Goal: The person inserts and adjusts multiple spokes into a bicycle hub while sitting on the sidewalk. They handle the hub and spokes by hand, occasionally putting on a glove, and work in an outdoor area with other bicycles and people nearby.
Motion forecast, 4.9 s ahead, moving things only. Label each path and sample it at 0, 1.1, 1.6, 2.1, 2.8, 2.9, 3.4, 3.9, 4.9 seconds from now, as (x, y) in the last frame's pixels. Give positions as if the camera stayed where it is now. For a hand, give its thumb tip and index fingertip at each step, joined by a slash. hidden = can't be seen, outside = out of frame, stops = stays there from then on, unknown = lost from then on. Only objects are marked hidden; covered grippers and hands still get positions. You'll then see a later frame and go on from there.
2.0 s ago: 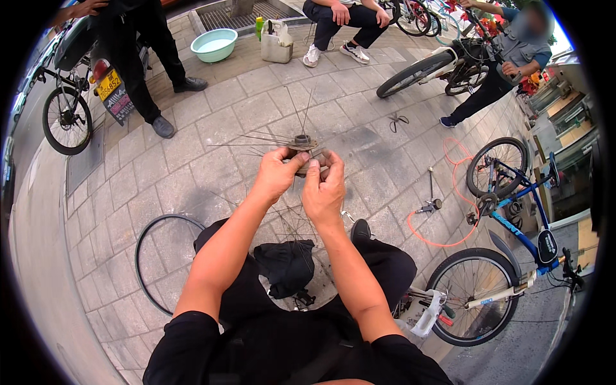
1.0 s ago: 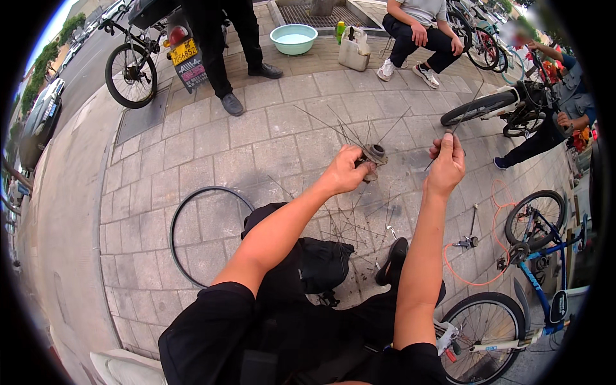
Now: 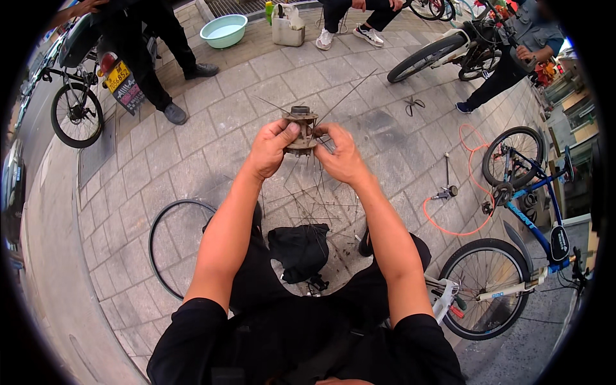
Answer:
rusty metal bicycle hub: (300, 130) (302, 134) (299, 133) (285, 112) (302, 123) (294, 124) (314, 177) (317, 187) (315, 198)
bunch of thin metal spokes: (318, 140) (327, 132) (328, 136) (323, 147) (321, 134) (311, 129) (325, 200) (317, 213) (320, 221)
left hand: (295, 125)/(307, 120) (300, 128)/(308, 135) (299, 126)/(305, 131) (288, 113)/(292, 110) (299, 123)/(302, 133) (295, 119)/(300, 129) (319, 170)/(317, 181) (322, 179)/(322, 187) (321, 198)/(313, 205)
right hand: (317, 145)/(317, 130) (330, 145)/(329, 133) (339, 147)/(338, 140) (336, 180)/(336, 168) (327, 158)/(332, 148) (321, 156)/(327, 143) (326, 208)/(326, 199) (326, 205)/(340, 190) (385, 174)/(381, 176)

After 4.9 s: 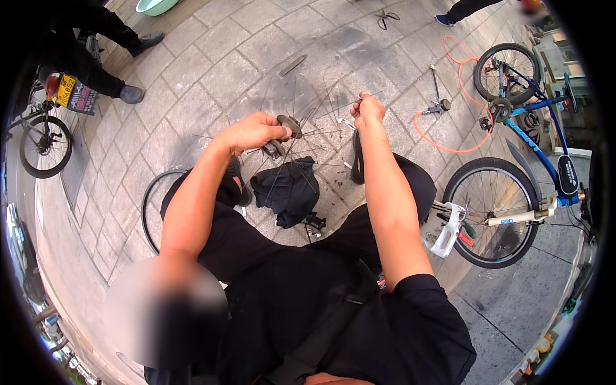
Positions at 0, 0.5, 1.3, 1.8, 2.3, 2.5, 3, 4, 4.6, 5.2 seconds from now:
rusty metal bicycle hub: (282, 134) (273, 126) (262, 113) (268, 105) (272, 104) (267, 93) (260, 77) (252, 69) (261, 71) (256, 68)
bunch of thin metal spokes: (294, 159) (286, 149) (284, 128) (293, 108) (289, 114) (280, 98) (269, 60) (210, 36) (254, 41) (255, 26)
left hand: (288, 132)/(282, 142) (280, 126)/(270, 135) (267, 115)/(260, 125) (273, 107)/(265, 114) (275, 108)/(268, 116) (271, 94)/(266, 104) (264, 76)/(263, 75) (262, 83)/(255, 69) (264, 78)/(251, 70) (270, 75)/(252, 79)
right hand: (362, 93)/(358, 95) (297, 85)/(293, 93) (288, 86)/(285, 94) (309, 74)/(305, 79) (284, 74)/(287, 80) (277, 59)/(278, 68) (268, 51)/(268, 51) (221, 34)/(234, 33) (254, 9)/(264, 22) (262, 46)/(276, 45)

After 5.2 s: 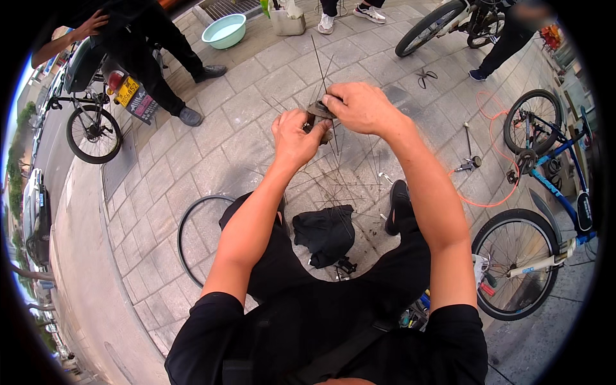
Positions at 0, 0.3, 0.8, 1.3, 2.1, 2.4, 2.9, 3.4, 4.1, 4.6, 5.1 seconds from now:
rusty metal bicycle hub: (318, 117) (315, 111) (299, 105) (311, 116) (318, 134) (316, 126) (317, 127) (325, 141) (332, 129) (330, 133) (311, 114)
bunch of thin metal spokes: (321, 82) (326, 93) (321, 150) (353, 98) (363, 117) (369, 119) (342, 119) (347, 156) (360, 151) (359, 159) (345, 132)
left hand: (329, 125)/(313, 126) (323, 119)/(310, 120) (307, 112)/(297, 109) (310, 129)/(313, 113) (308, 150)/(312, 141) (307, 137)/(312, 124) (308, 135)/(316, 122) (322, 155)/(321, 131) (324, 141)/(332, 125) (321, 142)/(332, 125) (309, 127)/(312, 109)
right hand: (327, 100)/(336, 100) (328, 131)/(333, 130) (331, 182)/(338, 177) (357, 113)/(354, 114) (387, 119)/(386, 113) (406, 127)/(408, 123) (351, 138)/(348, 124) (351, 132)/(355, 129) (343, 113)/(346, 116) (345, 123)/(345, 124) (384, 128)/(387, 123)

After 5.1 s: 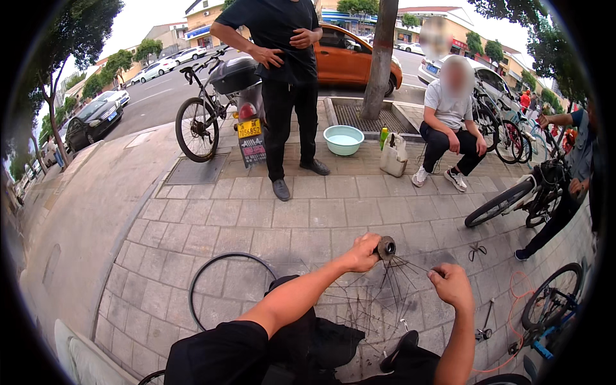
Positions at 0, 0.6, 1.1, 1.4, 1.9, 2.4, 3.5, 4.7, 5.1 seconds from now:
rusty metal bicycle hub: (384, 248) (382, 251) (382, 246) (380, 243) (378, 248) (376, 238) (378, 254) (381, 267) (387, 271)
bunch of thin metal spokes: (401, 270) (405, 279) (405, 269) (401, 254) (399, 262) (394, 266) (391, 257) (417, 253) (415, 268)
left hand: (378, 257)/(386, 245) (383, 260)/(389, 250) (382, 251)/(389, 243) (382, 249)/(390, 240) (379, 254)/(384, 247) (382, 243)/(386, 240) (387, 267)/(384, 260) (379, 278)/(379, 274) (385, 282)/(384, 278)
right hand: (430, 276)/(433, 274) (432, 206)/(431, 210) (403, 237)/(406, 239) (408, 256)/(409, 250) (409, 269)/(410, 264) (396, 290)/(398, 287) (400, 260)/(402, 258) (457, 211)/(450, 224) (466, 220)/(457, 232)

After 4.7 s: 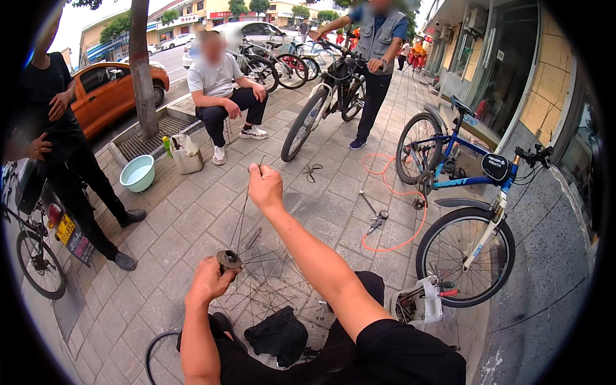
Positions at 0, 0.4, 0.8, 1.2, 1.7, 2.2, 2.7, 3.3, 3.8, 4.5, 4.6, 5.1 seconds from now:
rusty metal bicycle hub: (228, 262) (236, 261) (205, 263) (188, 248) (191, 244) (194, 246) (204, 242) (204, 247) (210, 246) (205, 245) (206, 245) (213, 242)
bunch of thin metal spokes: (244, 226) (256, 238) (238, 272) (221, 238) (247, 218) (238, 214) (239, 203) (205, 209) (209, 211) (228, 231) (229, 235) (209, 218)
left hand: (235, 271)/(233, 268) (243, 270)/(239, 267) (211, 263)/(207, 263) (189, 240)/(191, 242) (185, 234)/(192, 235) (191, 236)/(201, 233) (217, 248)/(211, 232) (216, 251)/(209, 235) (218, 253)/(212, 234) (210, 249)/(209, 228) (210, 249)/(211, 228) (215, 243)/(212, 234)
right hand: (251, 165)/(255, 180) (269, 165)/(268, 180) (270, 183)/(274, 186) (261, 263)/(268, 260) (235, 236)/(233, 236) (232, 203)/(228, 211) (241, 180)/(240, 191) (200, 213)/(213, 219) (201, 205)/(219, 216) (231, 204)/(241, 215) (229, 203)/(235, 216) (204, 226)/(216, 225)

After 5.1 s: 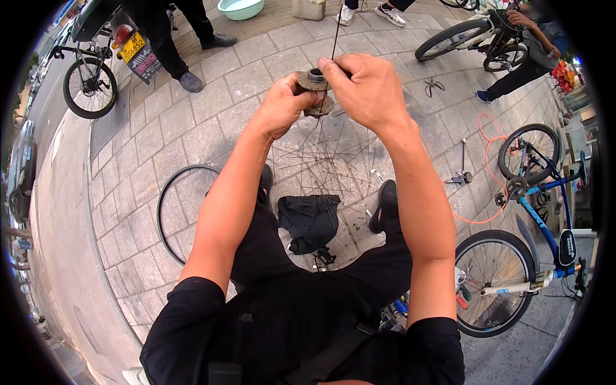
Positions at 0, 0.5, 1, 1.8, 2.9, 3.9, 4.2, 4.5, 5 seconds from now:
rusty metal bicycle hub: (316, 90) (310, 89) (291, 80) (284, 81) (305, 176) (270, 136) (295, 141) (297, 148) (294, 147)
left hand: (319, 93)/(319, 82) (314, 87)/(316, 80) (283, 65)/(295, 68) (276, 71)/(294, 78) (310, 161)/(311, 165) (271, 124)/(271, 125) (297, 134)/(296, 134) (299, 142)/(298, 143) (302, 140)/(301, 143)
right hand: (322, 65)/(335, 72) (329, 63)/(331, 64) (305, 113)/(319, 96) (292, 106)/(298, 101) (321, 187)/(325, 181) (542, 51)/(546, 47) (365, 136)/(370, 128) (351, 172)/(358, 161) (464, 279)/(582, 208)

